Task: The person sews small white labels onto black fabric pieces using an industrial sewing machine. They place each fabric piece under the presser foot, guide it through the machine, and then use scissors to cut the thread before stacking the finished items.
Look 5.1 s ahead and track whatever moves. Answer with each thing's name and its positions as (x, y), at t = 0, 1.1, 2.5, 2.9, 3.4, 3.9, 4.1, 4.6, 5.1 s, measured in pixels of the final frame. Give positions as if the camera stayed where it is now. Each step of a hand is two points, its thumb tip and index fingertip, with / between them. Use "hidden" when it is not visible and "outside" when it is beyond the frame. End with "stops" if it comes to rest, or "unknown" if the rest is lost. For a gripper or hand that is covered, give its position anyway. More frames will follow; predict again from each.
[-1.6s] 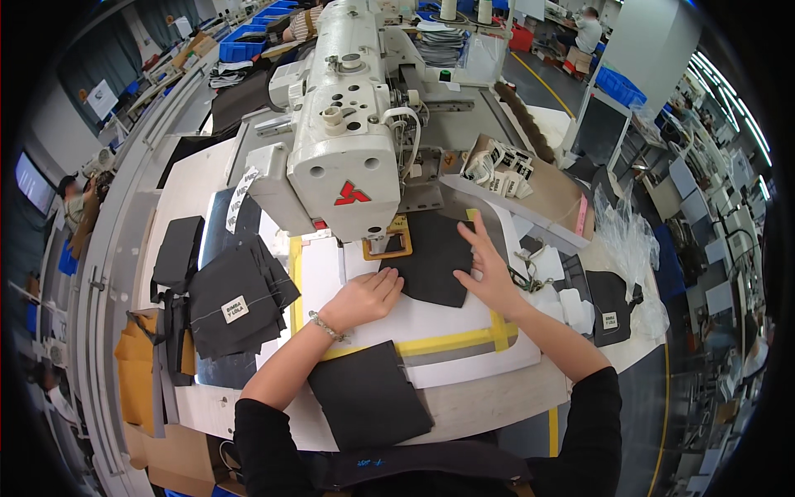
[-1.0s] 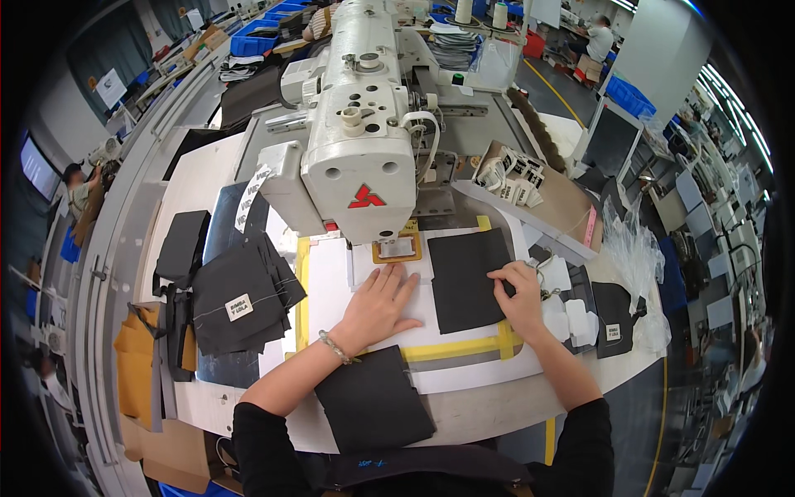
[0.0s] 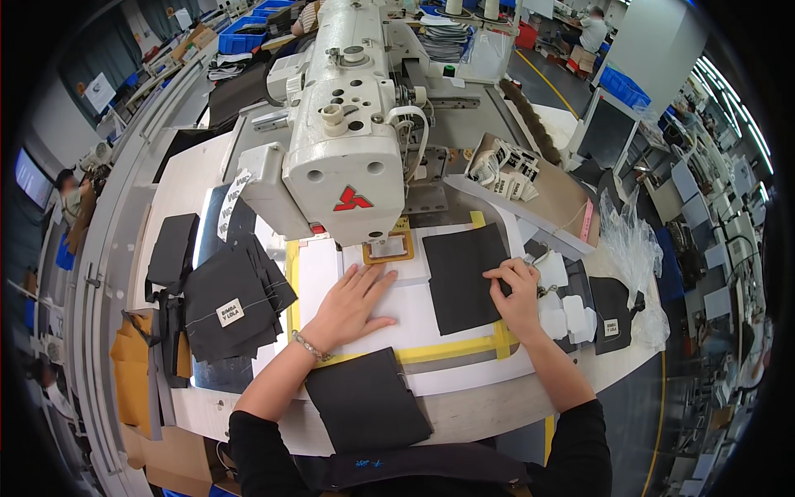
black fabric piece: hidden (466, 278) (461, 282) (463, 287) (465, 286) (455, 284) (452, 279) (428, 255) (397, 262)
left hand: (395, 320)/(392, 272) (387, 308)/(387, 275) (391, 289)/(394, 261) (386, 285)/(393, 258) (418, 326)/(437, 292) (410, 330)/(420, 320) (403, 321)/(412, 312) (380, 296)/(387, 286) (350, 298)/(359, 283)

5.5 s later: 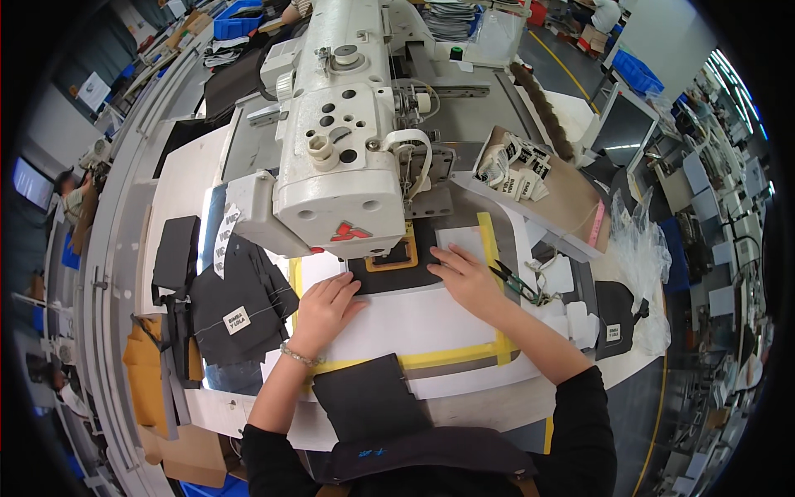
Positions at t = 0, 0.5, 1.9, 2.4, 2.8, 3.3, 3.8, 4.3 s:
left hand: (361, 305)/(357, 285) (360, 306)/(351, 285) (355, 303)/(353, 293) (355, 304)/(353, 293) (356, 306)/(355, 291) (359, 286)/(355, 259) (357, 288)/(353, 266) (357, 312)/(358, 293)
right hand: (445, 274)/(434, 267) (443, 280)/(432, 267) (447, 295)/(438, 284) (435, 276)/(432, 251) (441, 279)/(431, 257) (444, 282)/(434, 263) (444, 285)/(441, 276) (448, 304)/(440, 292)

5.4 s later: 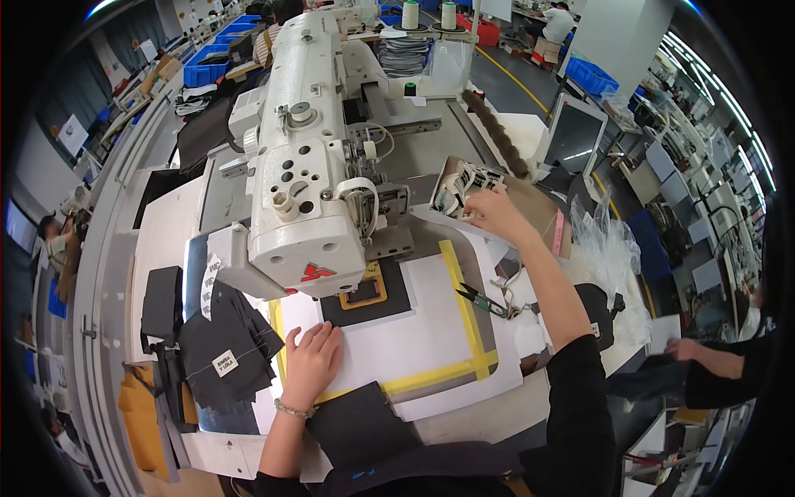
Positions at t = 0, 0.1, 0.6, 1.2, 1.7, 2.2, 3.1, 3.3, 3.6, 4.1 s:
small white printed label: hidden hidden (499, 207) (372, 323) (362, 292) (363, 290) (360, 295) stops
left hand: (336, 347)/(336, 331) (336, 347)/(336, 331) (348, 353)/(349, 331) (364, 333)/(365, 328) (359, 320)/(359, 305) (370, 330)/(364, 300) (360, 329)/(335, 290) stops
right hand: (474, 220)/(470, 214) (479, 215)/(477, 211) (508, 206)/(505, 202) (382, 326)/(381, 326) (383, 304)/(375, 297) (382, 323)/(376, 306) (380, 318)/(361, 297) (379, 319)/(360, 299) (389, 315)/(370, 297) (387, 317)/(364, 298)

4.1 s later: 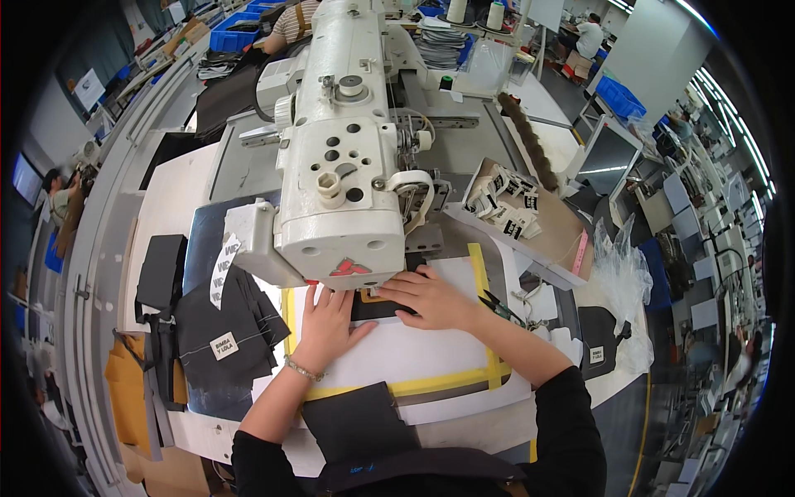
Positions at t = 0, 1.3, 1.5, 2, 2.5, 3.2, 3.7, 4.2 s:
black fabric piece: (379, 303) (373, 295) (374, 295) (368, 300) (363, 308) (366, 306) (368, 304) (374, 300)
left hand: (373, 324)/(349, 284) (369, 311)/(348, 274) (369, 310)/(349, 273) (352, 310)/(336, 290) (347, 313)/(354, 294) (351, 304)/(363, 293) stops
right hand: (400, 314)/(379, 292) (399, 298)/(384, 280) (402, 297)/(390, 279) (397, 310)/(382, 289) (386, 317)/(372, 298) (395, 314)/(382, 304) (396, 319)/(388, 316) (416, 397)/(410, 394)

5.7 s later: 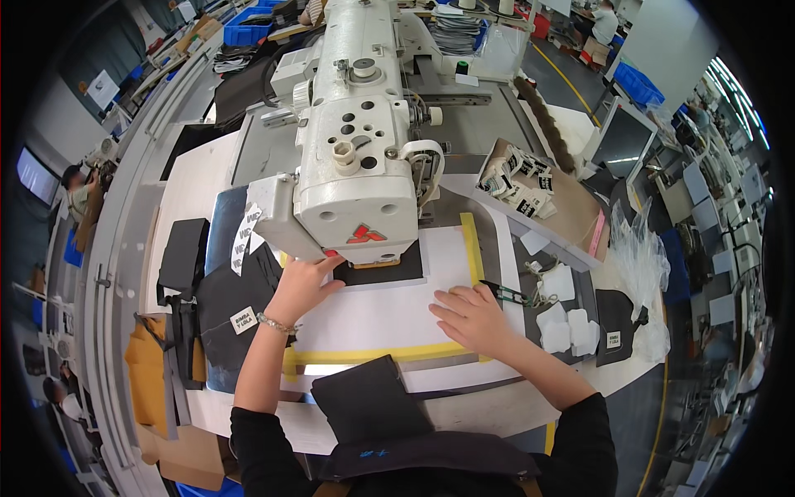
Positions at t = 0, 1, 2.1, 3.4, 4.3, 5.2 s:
black fabric piece: (381, 267) (401, 268) (397, 319) (388, 368) (381, 370) (239, 306)
small white printed label: hidden (399, 263) (409, 338) (406, 374) (399, 377) (237, 312)
green-handled thread snips: (503, 292) (503, 292) (503, 292) (440, 292) (406, 301) (488, 310)
left hand: (340, 281)/(340, 261) (365, 292)/(369, 286) (384, 371)/(389, 366) (412, 422)/(430, 413) (391, 406)/(402, 399) (179, 349)/(185, 343)
right hand: (444, 325)/(435, 310) (444, 280)/(441, 278) (455, 350)/(449, 348) (448, 300)/(419, 291) (424, 302)/(410, 294) (493, 310)/(495, 289)

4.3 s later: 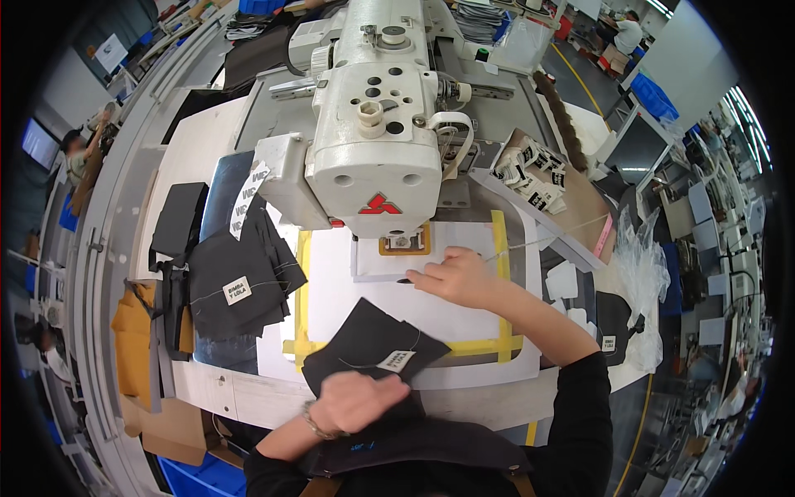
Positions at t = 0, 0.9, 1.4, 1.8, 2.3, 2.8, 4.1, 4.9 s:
black fabric piece: (376, 352) (234, 274) stops
small white printed label: (395, 360) (232, 280) stops
green-handled thread snips: (415, 281) (498, 297) (494, 308) (508, 306) stops
left hand: (386, 390)/(399, 384) (169, 316)/(175, 309) (268, 291)/(263, 283) (393, 303)/(393, 294) (427, 329)/(428, 285) (405, 296)/(405, 292) (403, 307)/(412, 273) (407, 304)/(418, 279)
right hand: (427, 285)/(414, 275) (495, 300)/(500, 279) (515, 301)/(520, 288) (547, 251)/(546, 244) (466, 303)/(465, 302) (430, 300)/(429, 297) (429, 297)/(429, 269) (421, 290)/(422, 262)

